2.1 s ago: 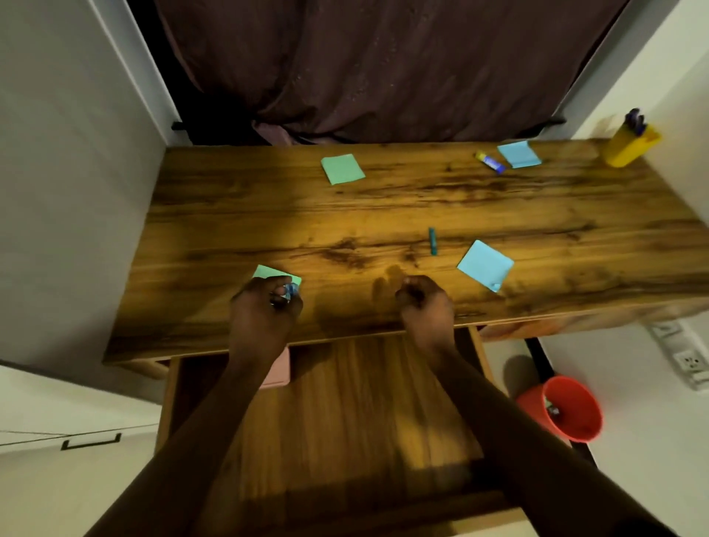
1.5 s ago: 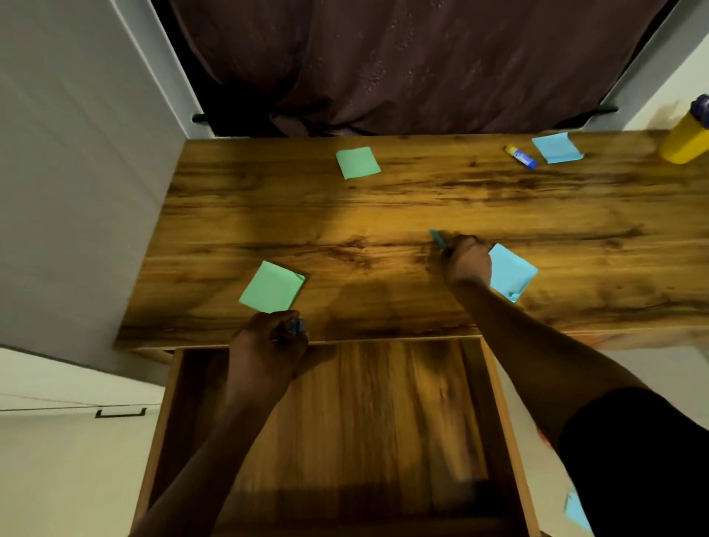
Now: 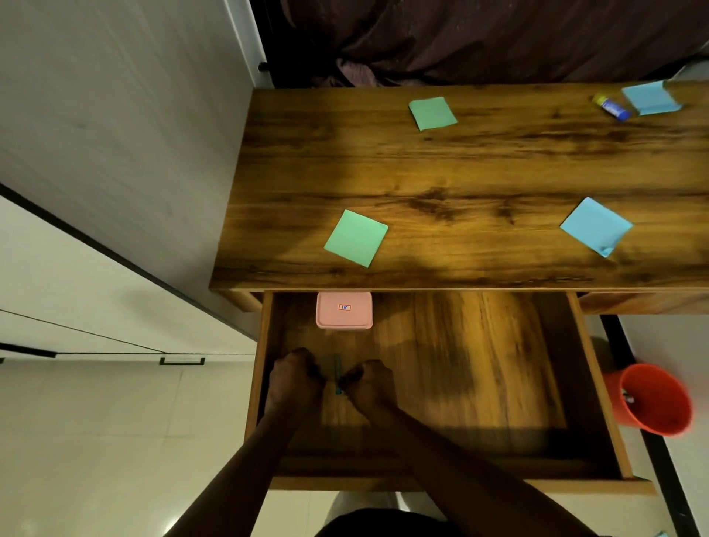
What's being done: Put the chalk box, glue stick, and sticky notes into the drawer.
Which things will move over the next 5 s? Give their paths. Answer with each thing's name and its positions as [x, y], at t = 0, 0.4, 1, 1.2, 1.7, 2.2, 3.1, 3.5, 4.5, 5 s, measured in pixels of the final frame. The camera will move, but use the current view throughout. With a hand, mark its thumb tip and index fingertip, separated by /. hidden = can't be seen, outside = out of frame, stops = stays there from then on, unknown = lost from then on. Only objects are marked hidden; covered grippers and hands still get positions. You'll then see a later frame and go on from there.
blue and yellow glue stick: [612, 107] [612, 107] [612, 107] [612, 107] [612, 107] [612, 107] [614, 104] [589, 109] [609, 334] [509, 391]
left hand: [317, 372]/[316, 364] [353, 358]/[346, 347] [641, 357]/[638, 356] outside outside outside outside [708, 140]/[700, 133] [702, 373]/[699, 362] [557, 432]/[552, 416]
right hand: [338, 379]/[345, 380] [378, 375]/[375, 375] [681, 385]/[668, 375] outside outside outside [641, 109]/[635, 81] [618, 110]/[607, 85] [657, 358]/[631, 320] [526, 415]/[513, 382]

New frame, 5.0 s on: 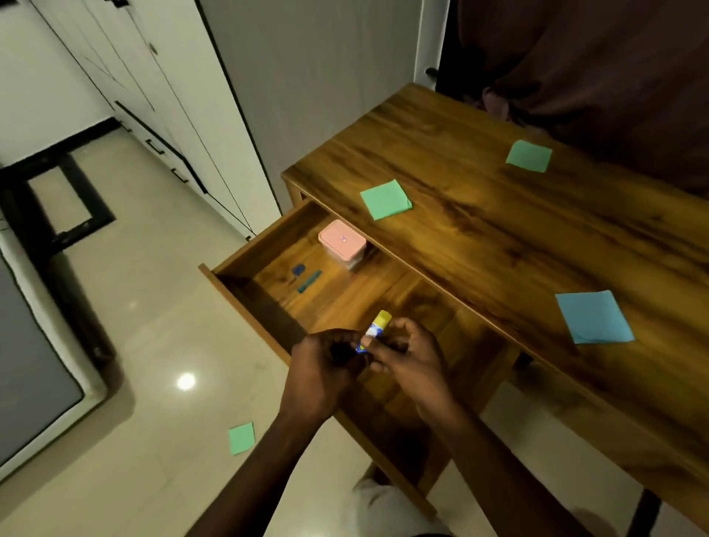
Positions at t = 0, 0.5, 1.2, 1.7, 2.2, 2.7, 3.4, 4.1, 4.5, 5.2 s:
blue and yellow glue stick: [373, 331] [332, 295] [321, 293] [322, 294] [319, 291] stops
green sticky note pad: [385, 199] [385, 199] [385, 199] [385, 199] [385, 199] [388, 200] [413, 218] [410, 336] [388, 351] [374, 385]
blue sticky note pad: [595, 317] [595, 317] [595, 317] [595, 317] [595, 317] [595, 317] [595, 317] [588, 313] [585, 314] [406, 420]
left hand: [367, 358]/[372, 344] [326, 315]/[325, 300] [288, 274]/[297, 262] [290, 268]/[299, 257] [299, 253]/[307, 245] [380, 206]/[374, 177] [411, 211]/[414, 199] [412, 326]/[419, 323] [392, 341]/[399, 338] [370, 381]/[392, 360]
right hand: [363, 341]/[379, 325] [325, 299]/[331, 299] [317, 283]/[321, 288] [317, 283]/[328, 290] [320, 278]/[332, 290] [359, 256]/[361, 263] [527, 284]/[546, 278] [565, 321]/[628, 325] [576, 316]/[605, 324] [427, 408]/[428, 392]

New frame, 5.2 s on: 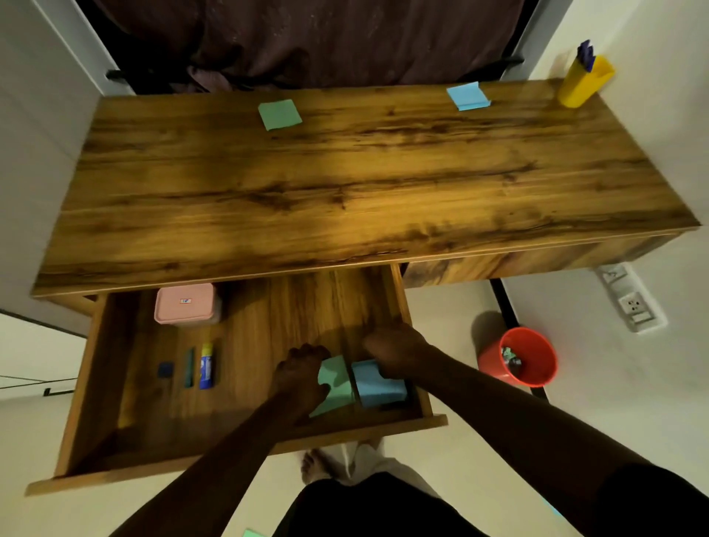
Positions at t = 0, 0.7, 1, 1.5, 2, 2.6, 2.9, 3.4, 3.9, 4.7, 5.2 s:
green sticky note pad: [333, 385] [346, 392] [342, 393] [336, 388] stops
green sticky note pad: [279, 114] [279, 114] [279, 114] [279, 114] [279, 114] [279, 114] [279, 114] [279, 114] [279, 114] [283, 109] [301, 104]
blue sticky note pad: [469, 96] [469, 96] [469, 96] [469, 96] [469, 96] [469, 96] [469, 96] [467, 95] [458, 114] [390, 98] [411, 109]
left hand: [328, 386]/[327, 354] [336, 406]/[340, 361] [343, 388]/[341, 346] [420, 288]/[417, 274] [532, 222]/[522, 212] [521, 146]/[513, 135] [502, 124]/[494, 115] [470, 115]/[461, 107] [427, 110]/[417, 104] [296, 116]/[255, 115] [296, 109]/[283, 105]
right hand: [383, 359]/[372, 348] [375, 366]/[360, 352] [371, 351]/[364, 340] [458, 275]/[458, 273] [563, 218]/[561, 218] [545, 129]/[543, 120] [527, 101]/[529, 93] [479, 92]/[481, 74] [463, 110]/[465, 100] [394, 85]/[392, 79] [413, 104]/[412, 96]

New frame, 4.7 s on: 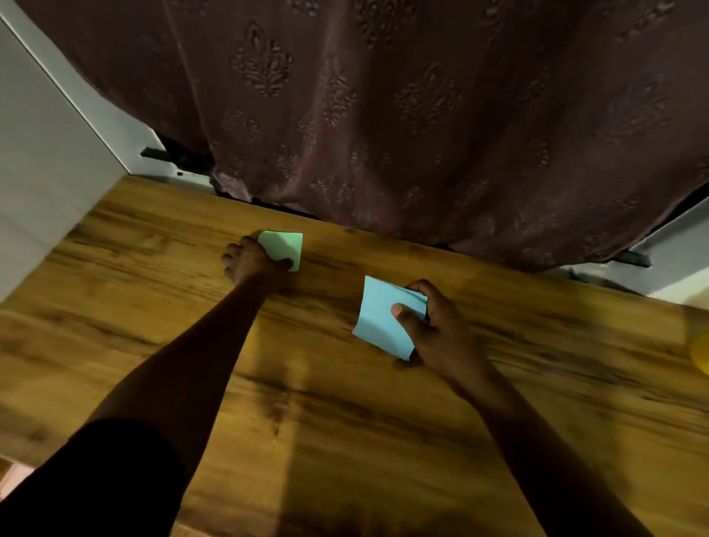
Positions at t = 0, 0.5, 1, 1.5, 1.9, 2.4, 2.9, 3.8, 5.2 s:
green sticky note pad: [281, 249] [290, 264] [298, 431] outside outside outside outside outside outside
blue sticky note pad: [389, 317] [409, 350] [416, 450] outside outside outside outside outside outside
left hand: [292, 263]/[248, 248] [281, 270]/[270, 256] [282, 444]/[275, 423] outside outside outside outside outside outside
right hand: [395, 309]/[404, 287] [409, 352]/[422, 326] [424, 457]/[430, 413] outside outside outside outside outside outside

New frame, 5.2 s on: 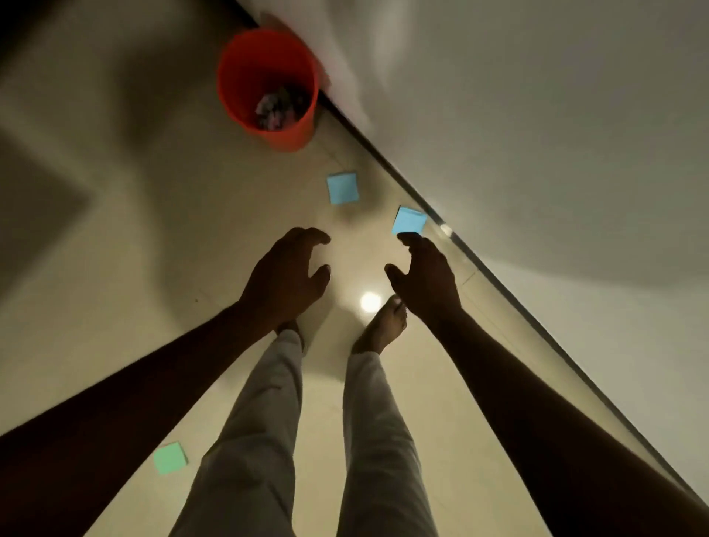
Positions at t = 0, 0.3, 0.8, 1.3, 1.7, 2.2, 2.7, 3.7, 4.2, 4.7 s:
blue sticky note pad: [343, 188] [343, 188] [343, 188] [349, 187] [339, 210] [186, 208] hidden hidden hidden outside
blue sticky note pad: [409, 221] [409, 221] [409, 221] [402, 229] [377, 240] [287, 255] outside hidden hidden hidden
left hand: [331, 268]/[326, 235] [344, 252]/[339, 226] [346, 207]/[341, 187] [343, 197]/[335, 175] [334, 213]/[330, 211] [170, 227]/[174, 219] unknown
right hand: [390, 264]/[404, 233] [399, 242]/[411, 215] [403, 228]/[409, 200] [407, 235]/[408, 213] [384, 235]/[384, 235] [310, 250]/[314, 234] outside unknown

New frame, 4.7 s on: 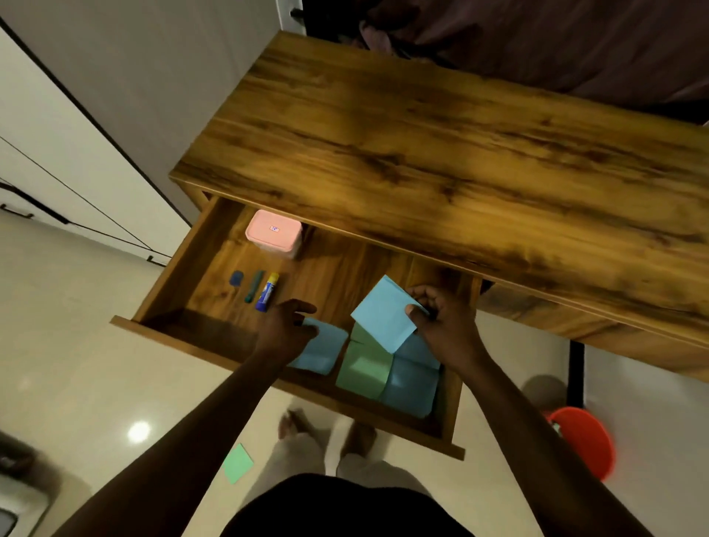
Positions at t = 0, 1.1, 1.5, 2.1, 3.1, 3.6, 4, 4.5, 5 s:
blue sticky note pad: [320, 347] [326, 352] [326, 354] [285, 367] hidden hidden hidden hidden hidden
blue sticky note pad: [389, 313] [331, 305] [331, 308] [319, 301] hidden hidden hidden hidden hidden
green sticky note pad: [237, 463] [237, 463] [237, 463] [237, 463] [237, 463] [237, 463] [234, 462] [206, 491] outside
left hand: [317, 328]/[314, 311] [317, 345]/[305, 313] [312, 343]/[307, 316] [223, 349]/[228, 328] outside [222, 498]/[220, 498] [232, 475]/[235, 479] [200, 508]/[199, 504] outside
right hand: [406, 305]/[406, 292] [342, 313]/[343, 285] [342, 316]/[343, 286] [259, 320]/[257, 305] [154, 497]/[150, 488] [229, 465]/[223, 454] [237, 458]/[231, 447] [213, 475]/[209, 473] [99, 515]/[96, 501]

